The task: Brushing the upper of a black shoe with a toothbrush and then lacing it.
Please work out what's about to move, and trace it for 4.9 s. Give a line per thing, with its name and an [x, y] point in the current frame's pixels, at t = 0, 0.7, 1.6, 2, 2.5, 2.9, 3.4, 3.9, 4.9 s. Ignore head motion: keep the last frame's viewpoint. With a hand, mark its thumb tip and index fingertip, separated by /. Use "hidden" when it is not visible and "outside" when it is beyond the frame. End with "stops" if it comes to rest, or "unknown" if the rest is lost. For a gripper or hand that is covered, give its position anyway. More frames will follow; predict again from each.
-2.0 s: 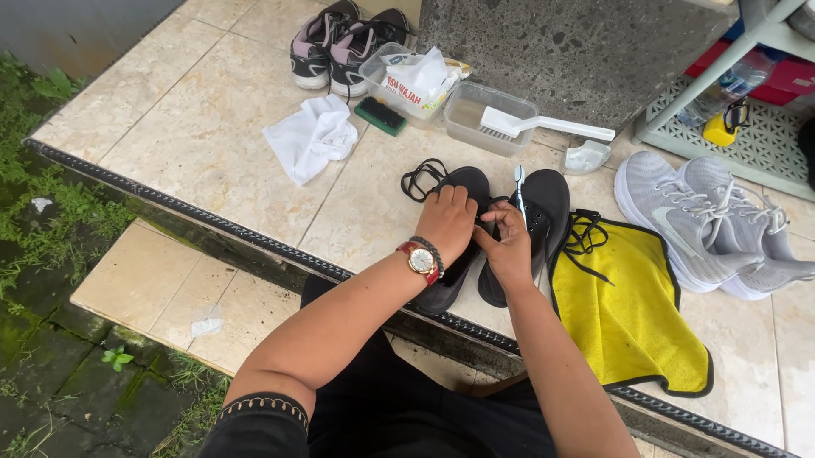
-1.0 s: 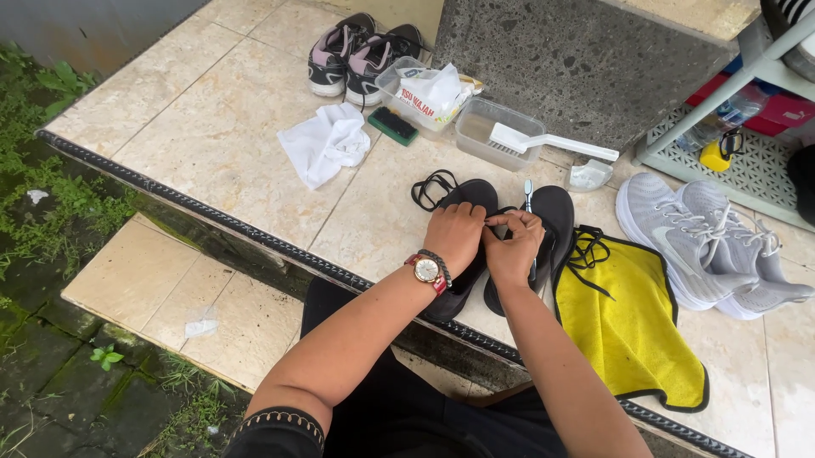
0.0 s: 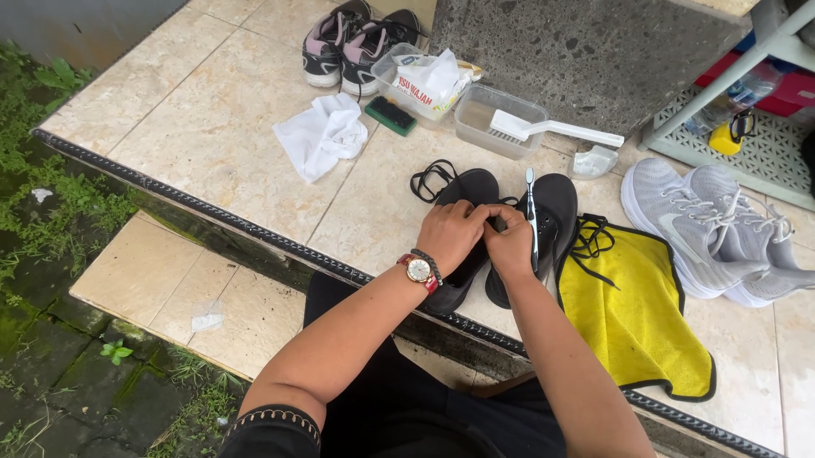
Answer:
black shoelace: [436, 182] [435, 182] [435, 183] [435, 185] [465, 206] [505, 151] [466, 191] [432, 216] [461, 273]
left hand: [481, 217]/[476, 222] [470, 213]/[467, 212] [469, 243]/[458, 210] [468, 235]/[457, 200] [492, 150]/[471, 123] [623, 25]/outside [511, 116]/[510, 122] [478, 246]/[456, 189] [467, 238]/[443, 189]
right hand: [480, 218]/[480, 213] [475, 218]/[477, 215] [479, 216]/[481, 215] [478, 226]/[479, 226] [470, 231]/[470, 229] [468, 237]/[468, 233] [471, 231]/[475, 232] [467, 219]/[470, 219] [423, 375]/[424, 370]

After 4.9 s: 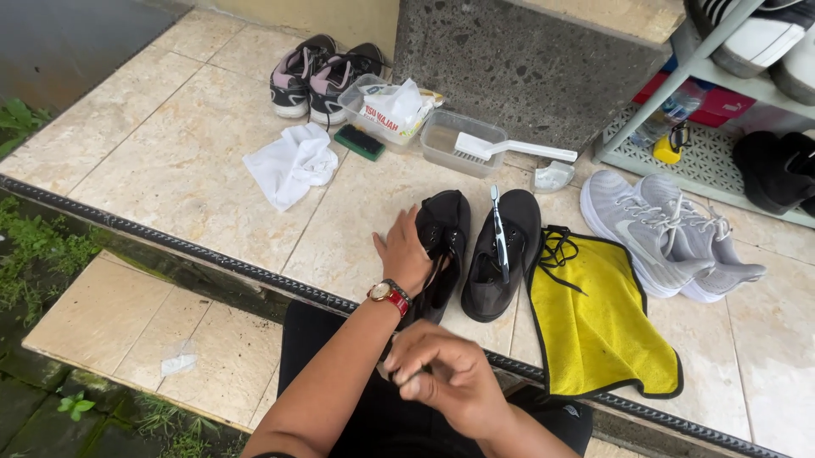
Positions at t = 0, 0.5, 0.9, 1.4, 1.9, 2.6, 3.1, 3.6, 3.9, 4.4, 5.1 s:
black shoelace: [430, 282] [413, 264] [443, 253] [465, 241] [515, 245] [537, 241] [456, 259] [448, 268] [449, 274] [450, 283] [465, 287]
left hand: [441, 253]/[414, 207] [427, 216]/[427, 199] [460, 204]/[476, 184] [447, 218]/[466, 207] [454, 257]/[448, 206] [475, 269]/[436, 213] [448, 240]/[446, 240] [432, 246]/[438, 254] [430, 250]/[438, 260] [435, 263]/[444, 271] [434, 275]/[432, 241]
right hand: [400, 385]/[401, 380] [425, 292]/[428, 295] [429, 293]/[428, 297] [463, 382]/[459, 387] [640, 214]/[644, 214] [783, 240]/[758, 252] [486, 201]/[493, 200] [464, 223]/[467, 224] [465, 218]/[464, 222] [462, 220]/[461, 223] [517, 188]/[522, 189]

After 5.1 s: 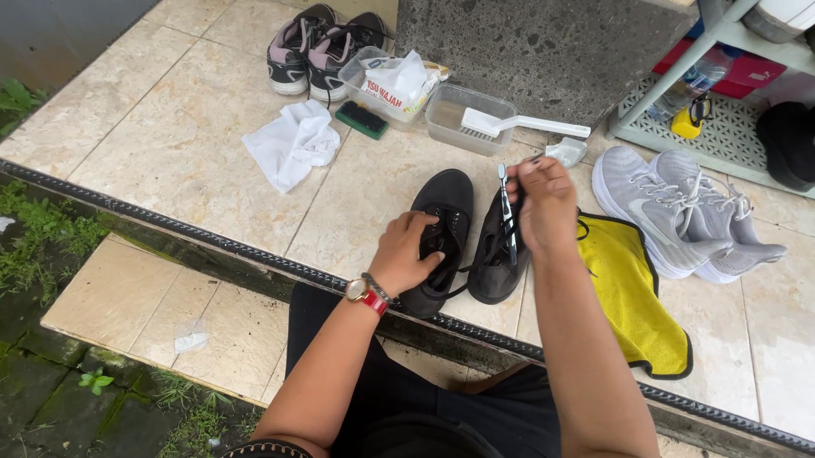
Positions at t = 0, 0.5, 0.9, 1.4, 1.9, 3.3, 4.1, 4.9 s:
black canvas shoe: [437, 242] [443, 235] [442, 222] stops
black shoelace: [469, 267] [566, 215] [514, 267] [482, 261] [455, 259] [476, 272] [471, 270] [463, 261]
left hand: [437, 255]/[436, 220] [429, 226]/[437, 208] [427, 205]/[434, 192] [445, 239]/[442, 242] [441, 238]/[439, 245] [476, 238]/[476, 246] [447, 238]/[441, 245] [443, 204]/[441, 190]
right hand: [524, 164]/[529, 165] [704, 76]/[714, 85] [548, 153]/[558, 147] [492, 219]/[497, 210] [464, 265]/[467, 255] [460, 219]/[459, 214] [473, 235]/[487, 199] [473, 177]/[466, 173]

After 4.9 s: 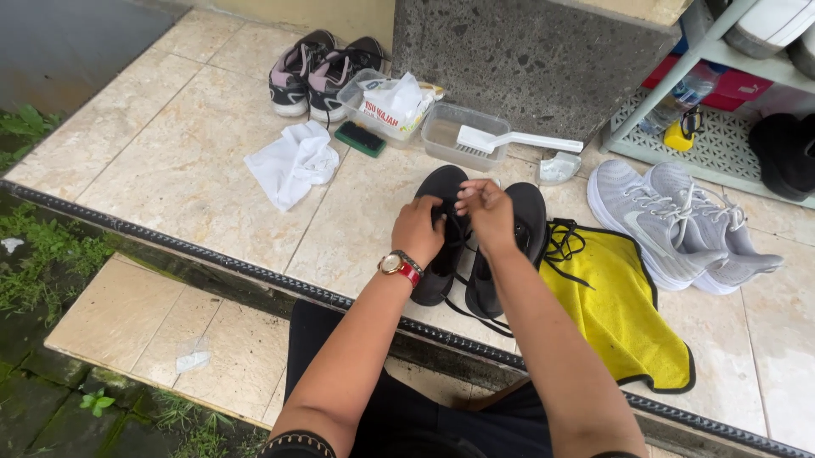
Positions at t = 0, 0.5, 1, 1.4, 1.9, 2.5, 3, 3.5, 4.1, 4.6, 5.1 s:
black shoelace: [461, 274] [445, 237] [443, 235] [442, 234] [443, 235] [445, 231] [443, 236] [442, 237] [442, 226] [437, 237] [411, 238]
left hand: [441, 217]/[439, 204] [418, 202]/[425, 199] [417, 203]/[424, 199] [421, 204]/[426, 200] [425, 204]/[429, 203] [432, 210]/[425, 190] [432, 206]/[435, 202] [433, 203]/[437, 203] [436, 206]/[434, 200] [429, 202]/[433, 206] [382, 206]/[394, 203]
right hand: [469, 191]/[462, 186] [451, 207]/[448, 203] [445, 212]/[444, 205] [444, 213]/[445, 211] [440, 212]/[440, 210] [442, 210]/[448, 199] [448, 207]/[447, 201] [438, 207]/[438, 200] [442, 188]/[442, 181] [452, 215]/[462, 192] [452, 246]/[450, 207]

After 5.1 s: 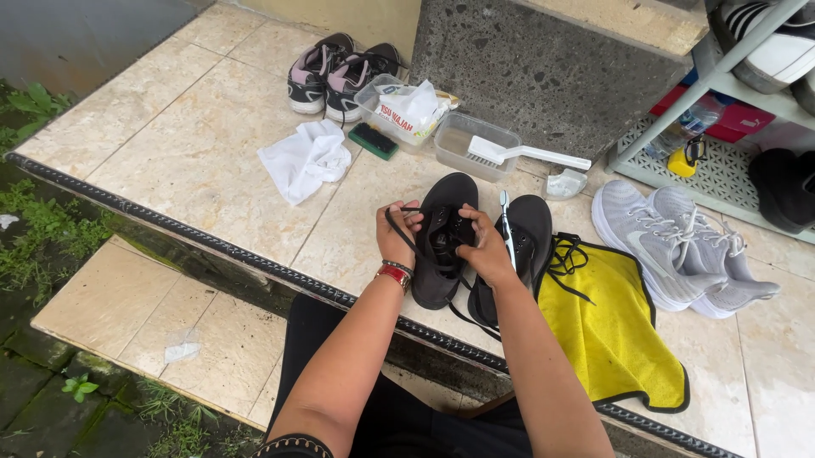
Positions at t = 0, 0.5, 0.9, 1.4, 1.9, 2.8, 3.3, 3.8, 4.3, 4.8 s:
black shoelace: [418, 242] [419, 240] [406, 237] [412, 259] [413, 221] [394, 219] [406, 233] [399, 223] [400, 224] [406, 220]
left hand: [391, 207]/[403, 205] [423, 206]/[420, 196] [398, 201]/[406, 187] [411, 207]/[423, 187] [425, 195]/[424, 197] [378, 176]/[379, 173] [415, 248]/[412, 249] [453, 307]/[464, 304] [464, 311]/[457, 308] [373, 166]/[376, 170]
right hand: [459, 252]/[460, 214] [458, 244]/[448, 227] [464, 244]/[465, 221] [466, 249]/[466, 225] [468, 251]/[468, 226] [466, 247]/[469, 226] [464, 246]/[470, 227] [465, 245]/[472, 227] [464, 236]/[472, 223] [464, 231]/[462, 217]

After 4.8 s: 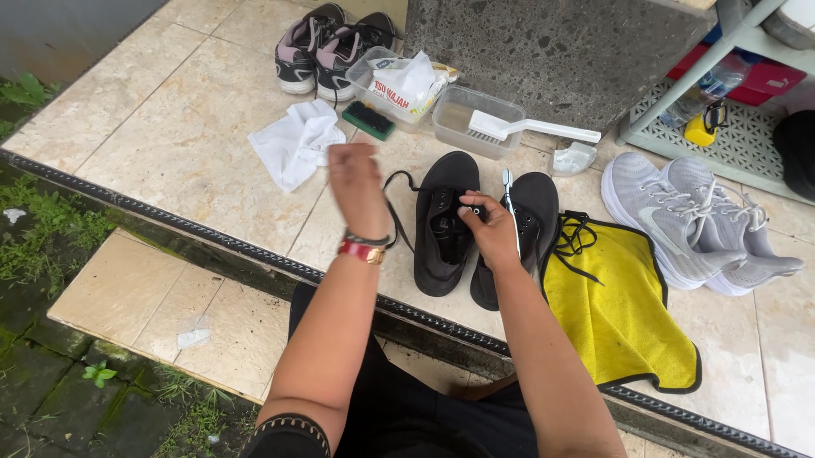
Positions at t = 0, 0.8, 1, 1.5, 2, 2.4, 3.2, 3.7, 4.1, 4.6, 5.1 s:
black shoelace: [400, 206] [392, 205] [392, 205] [392, 204] [395, 205] [396, 204] [391, 203] [390, 200] [389, 203] [388, 204] [439, 201]
left hand: [362, 150]/[366, 154] [454, 194]/[453, 191] [458, 198]/[457, 195] [461, 200]/[458, 199] [462, 202]/[457, 197] [458, 203]/[455, 191] [453, 202]/[458, 189] [456, 238]/[435, 198] [431, 218]/[432, 203] [439, 223]/[433, 202] [427, 221]/[436, 205]
right hand: [464, 214]/[462, 199] [478, 200]/[479, 187] [478, 201]/[485, 190] [478, 200]/[486, 190] [482, 199]/[481, 189] [471, 198]/[470, 192] [472, 200]/[475, 189] [513, 191]/[510, 195] [466, 206]/[468, 197] [493, 195]/[494, 195] [509, 197]/[506, 196]

